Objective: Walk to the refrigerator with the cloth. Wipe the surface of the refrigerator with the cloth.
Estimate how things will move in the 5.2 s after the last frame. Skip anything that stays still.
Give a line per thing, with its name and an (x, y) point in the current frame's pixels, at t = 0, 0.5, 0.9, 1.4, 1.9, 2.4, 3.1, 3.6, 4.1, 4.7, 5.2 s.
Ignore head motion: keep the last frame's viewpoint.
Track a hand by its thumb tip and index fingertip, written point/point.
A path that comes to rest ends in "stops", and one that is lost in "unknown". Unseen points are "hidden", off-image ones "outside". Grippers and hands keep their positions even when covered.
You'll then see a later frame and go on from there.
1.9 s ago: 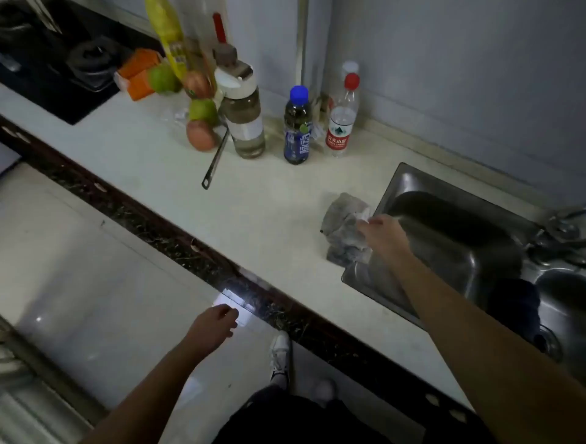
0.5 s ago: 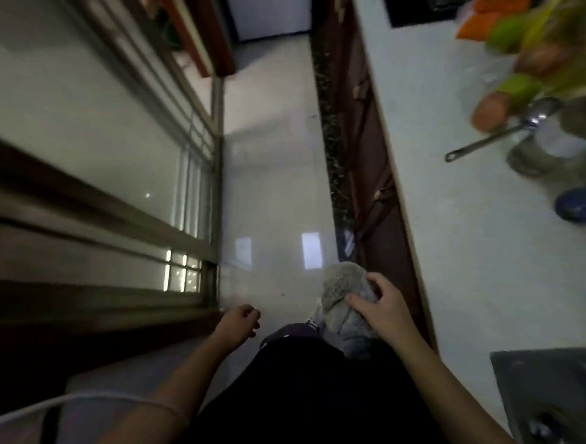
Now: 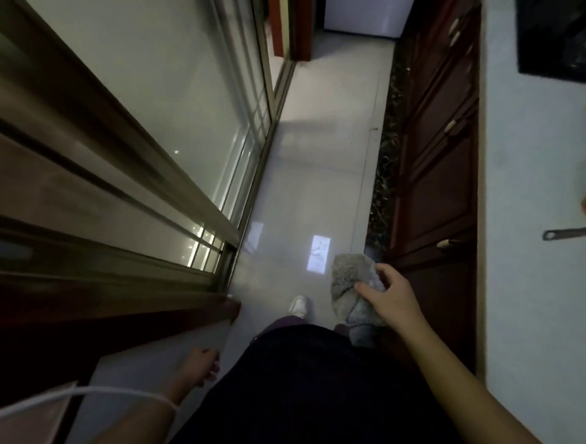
gray cloth: (355, 296) (372, 194) (371, 93) (384, 4) outside outside outside outside outside outside outside
left hand: (213, 358)/(215, 367) (266, 204)/(269, 209) (255, 160)/(260, 161) (288, 42)/(291, 46) outside outside outside outside outside outside outside
right hand: (353, 285)/(362, 272) (373, 184)/(382, 178) (368, 82)/(374, 78) outside outside outside outside outside outside outside outside

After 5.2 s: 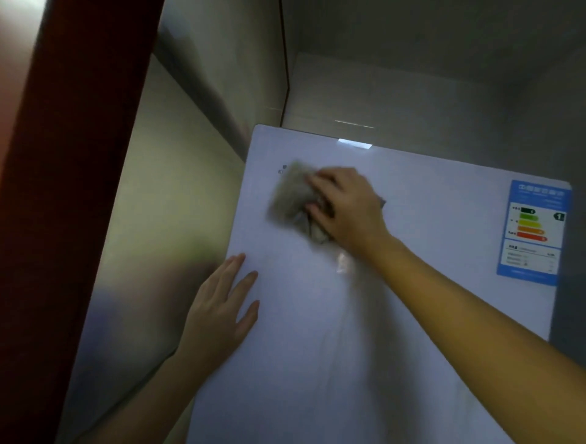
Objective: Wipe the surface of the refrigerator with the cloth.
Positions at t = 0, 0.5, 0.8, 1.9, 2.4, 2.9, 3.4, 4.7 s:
gray cloth: (303, 201) (271, 259) (306, 217) (384, 271) (402, 301) (423, 323) (470, 321) (489, 356)
left hand: (254, 298)/(249, 273) (255, 297)/(248, 277) (256, 298)/(250, 271) (298, 301)/(290, 267) (299, 303)/(290, 268) (343, 312)/(335, 277) (353, 316)/(346, 281) (354, 317)/(344, 281)
right hand: (309, 201)/(315, 175) (277, 261)/(276, 237) (309, 226)/(321, 198) (387, 278)/(402, 251) (406, 308)/(418, 279) (428, 331)/(438, 301) (477, 330)/(487, 300) (490, 363)/(504, 335)

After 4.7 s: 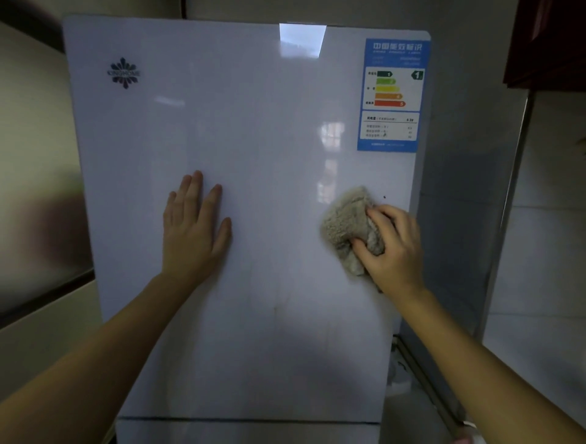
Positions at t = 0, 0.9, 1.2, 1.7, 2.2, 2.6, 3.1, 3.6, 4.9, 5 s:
gray cloth: (354, 231) (289, 284) (265, 275) (230, 256) (210, 255) (197, 283) (178, 262) (135, 233) (248, 292) (250, 296)
left hand: (224, 218)/(210, 185) (165, 263)/(155, 239) (164, 265)/(152, 238) (166, 268)/(154, 236) (138, 282)/(135, 256) (139, 284)/(137, 256) (131, 289)/(131, 261) (135, 296)/(132, 267) (174, 312)/(168, 282) (179, 315)/(173, 285)
right hand: (355, 237)/(369, 210) (295, 286)/(296, 258) (272, 278)/(279, 250) (234, 260)/(245, 233) (214, 259)/(222, 232) (204, 284)/(209, 259) (185, 262)/(185, 236) (142, 237)/(144, 208) (252, 297)/(258, 270) (254, 301)/(262, 276)

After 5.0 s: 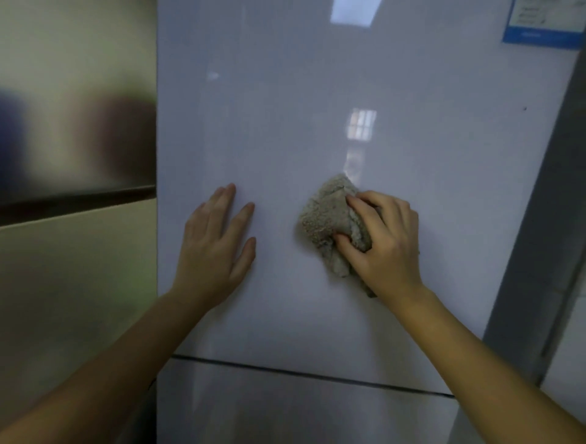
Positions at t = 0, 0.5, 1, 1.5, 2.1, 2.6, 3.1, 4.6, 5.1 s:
gray cloth: (335, 223) (366, 254) (369, 261) (381, 261) (390, 300) (382, 266) (444, 232) (290, 274) (259, 286)
left hand: (250, 237)/(245, 203) (265, 249)/(259, 220) (267, 252)/(259, 219) (266, 252)/(258, 219) (271, 256)/(260, 220) (279, 249)/(267, 215) (334, 199)/(323, 158) (208, 271)/(197, 239) (193, 320)/(187, 291)
right hand: (340, 230)/(353, 199) (369, 255)/(382, 225) (367, 258)/(375, 234) (375, 253)/(386, 230) (383, 300)/(394, 274) (381, 268)/(382, 240) (443, 238)/(440, 208) (288, 275)/(288, 247) (258, 286)/(255, 262)

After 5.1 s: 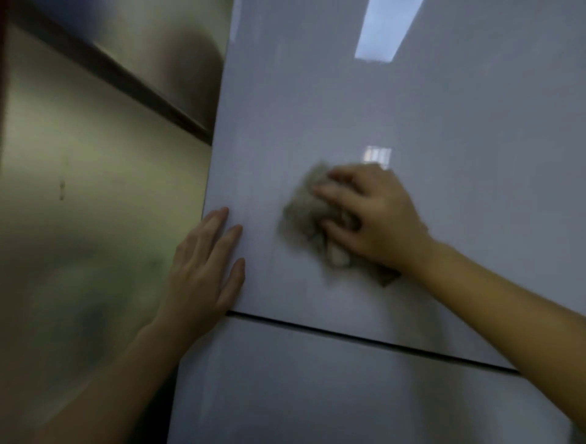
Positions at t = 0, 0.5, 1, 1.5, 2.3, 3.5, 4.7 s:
gray cloth: (323, 214) (296, 259) (301, 300) (373, 329) (306, 341) (255, 254) (424, 346)
left hand: (240, 256)/(234, 226) (236, 280)/(233, 249) (240, 294)/(238, 256) (251, 315)/(244, 272) (228, 342)/(224, 303) (220, 380)/(221, 341) (260, 375)/(255, 332)
right hand: (323, 212)/(321, 184) (299, 258)/(298, 231) (306, 304)/(305, 273) (381, 335)/(380, 303) (315, 343)/(307, 316) (260, 257)/(257, 225) (426, 350)/(440, 318)

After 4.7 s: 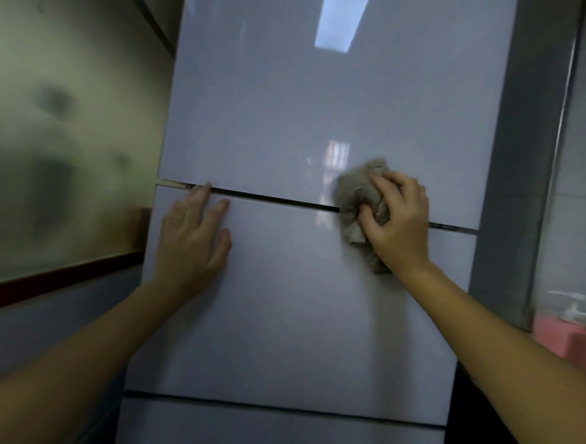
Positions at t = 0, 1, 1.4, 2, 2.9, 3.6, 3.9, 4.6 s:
gray cloth: (363, 203) (335, 210) (384, 158) (315, 40) outside outside outside outside
left hand: (226, 230)/(222, 203) (272, 213)/(272, 185) (257, 183)/(252, 155) (251, 40)/(248, 24) outside outside outside outside
right hand: (365, 205)/(374, 176) (339, 216)/(338, 186) (386, 149)/(400, 125) (325, 45)/(320, 18) outside outside outside outside

